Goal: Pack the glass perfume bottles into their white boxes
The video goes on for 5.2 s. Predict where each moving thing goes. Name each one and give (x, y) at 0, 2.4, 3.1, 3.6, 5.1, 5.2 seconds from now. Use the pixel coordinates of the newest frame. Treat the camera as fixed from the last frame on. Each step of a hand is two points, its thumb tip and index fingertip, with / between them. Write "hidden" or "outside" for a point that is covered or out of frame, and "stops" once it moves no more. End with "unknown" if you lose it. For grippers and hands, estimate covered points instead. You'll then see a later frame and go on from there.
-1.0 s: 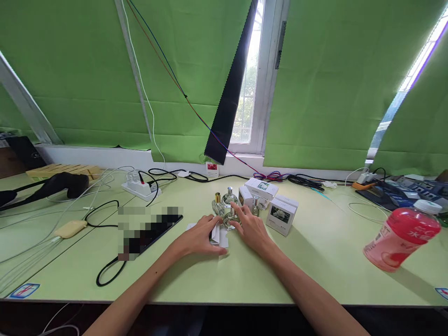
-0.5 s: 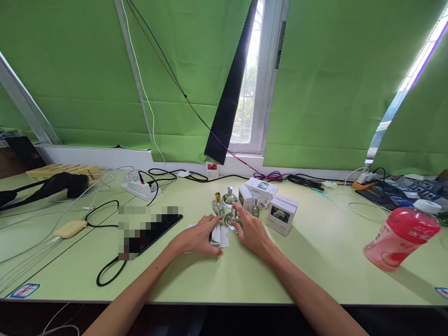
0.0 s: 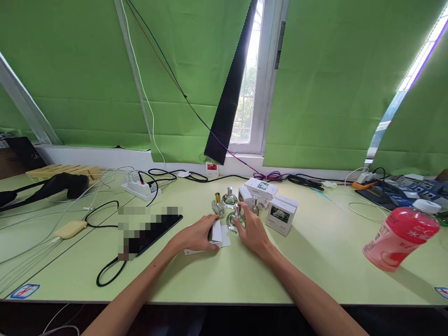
white perfume box with green picture: (214, 237) (221, 231) (225, 228) (228, 227) (230, 233) (230, 233)
left hand: (217, 248)/(222, 221) (235, 237)/(227, 213) (238, 236)/(229, 211) (240, 233)/(230, 208) (233, 232)/(228, 210) (232, 231)/(228, 211)
right hand: (237, 220)/(236, 206) (237, 213)/(248, 207) (238, 215)/(249, 207) (241, 213)/(248, 201) (238, 215)/(236, 201) (237, 215)/(236, 201)

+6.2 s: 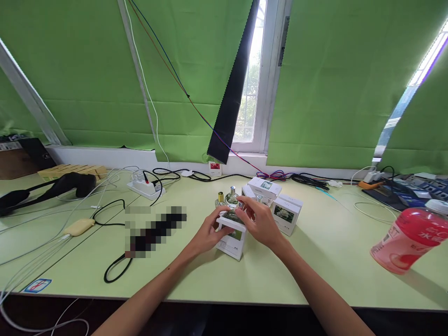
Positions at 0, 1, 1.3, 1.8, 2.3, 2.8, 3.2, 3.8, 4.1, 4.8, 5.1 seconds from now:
right hand: (237, 209)/(234, 202) (238, 210)/(235, 209) (236, 212)/(233, 211) (234, 216)/(231, 213) (235, 217)/(230, 213) (235, 217)/(235, 218) (235, 219)/(234, 221) (236, 220)/(231, 222) (235, 219)/(229, 223) (238, 214)/(232, 216) (246, 205)/(241, 203)

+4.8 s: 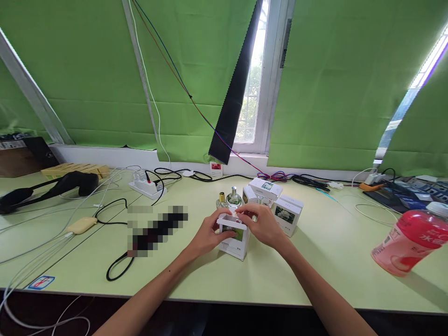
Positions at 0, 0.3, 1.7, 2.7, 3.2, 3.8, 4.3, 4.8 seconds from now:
white perfume box with green picture: (234, 238) (234, 230) stops
left hand: (235, 232)/(233, 217) (235, 228)/(231, 215) (234, 226)/(221, 206) (233, 225)/(230, 218) (230, 223)/(230, 217) (225, 220)/(229, 216) (224, 220)/(228, 215) (226, 222)/(230, 212)
right hand: (240, 214)/(233, 216) (248, 206)/(242, 204) (251, 206)/(243, 203) (253, 212)/(242, 216) (252, 210)/(243, 216) (241, 210)/(244, 204) (244, 203)/(242, 208) (244, 201)/(241, 209)

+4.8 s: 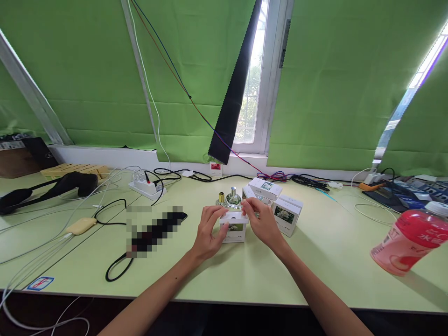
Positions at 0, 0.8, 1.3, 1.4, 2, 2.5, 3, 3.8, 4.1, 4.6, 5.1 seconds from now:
left hand: (225, 222)/(229, 212) (224, 217)/(223, 209) (223, 216)/(221, 207) (224, 216)/(221, 207) (224, 217)/(223, 209) (225, 214)/(226, 207) (226, 214)/(228, 213) stops
right hand: (244, 201)/(241, 209) (237, 209)/(238, 209) stops

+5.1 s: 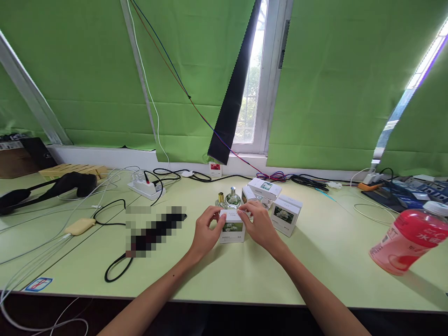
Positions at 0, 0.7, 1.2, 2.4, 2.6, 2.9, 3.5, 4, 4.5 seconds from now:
white perfume box with green picture: (232, 228) (233, 228) (232, 228) (231, 224) (228, 223) (219, 218) (207, 206) (209, 194) (211, 196)
left hand: (225, 214)/(226, 215) (225, 215)/(230, 210) (226, 215)/(233, 213) (232, 223)/(227, 217) (228, 221)/(224, 214) (220, 218)/(218, 209) (209, 205)/(208, 193) (214, 193)/(212, 183) (215, 194)/(212, 184)
right hand: (239, 210)/(236, 214) (239, 211)/(236, 215) (238, 210)/(237, 218) (246, 194)/(245, 190) (246, 192)/(249, 186) (244, 197)/(247, 188) (246, 194)/(245, 188) (242, 189)/(241, 184) (252, 179)/(253, 176)

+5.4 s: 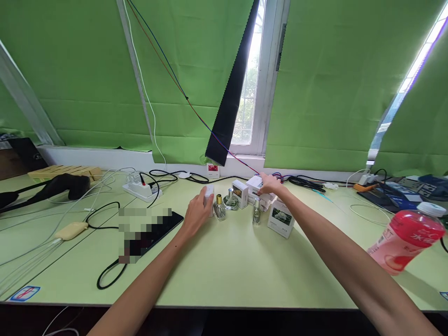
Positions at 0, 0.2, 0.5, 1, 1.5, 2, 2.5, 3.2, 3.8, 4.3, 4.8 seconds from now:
large white perfume box: (259, 185) (255, 178) (245, 172) (224, 233) (227, 241) (234, 239) (232, 240) (227, 241) (224, 236) stops
round glass perfume bottle with silver cap: (230, 201) (230, 201) (230, 201) (230, 201) (230, 201) (230, 201) (230, 201) (230, 200) (235, 206) (242, 210) (242, 212)
left hand: (212, 194)/(208, 187) (208, 193)/(205, 187) (203, 191)/(204, 187) (198, 192)/(204, 196) (226, 213)/(229, 215) (245, 246)/(246, 229) (244, 252)/(250, 228) (241, 250)/(246, 227) (237, 245)/(237, 221) (236, 236)/(230, 219) (239, 235)/(231, 222)
right hand: (259, 194)/(260, 177) (258, 188)/(259, 170) (247, 186)/(247, 165) (236, 246)/(220, 215) (230, 241)/(224, 222) (249, 221)/(244, 219) (242, 208)/(234, 194) (234, 205)/(229, 188) (240, 211)/(235, 191) (247, 216)/(243, 193) (246, 217)/(244, 196)

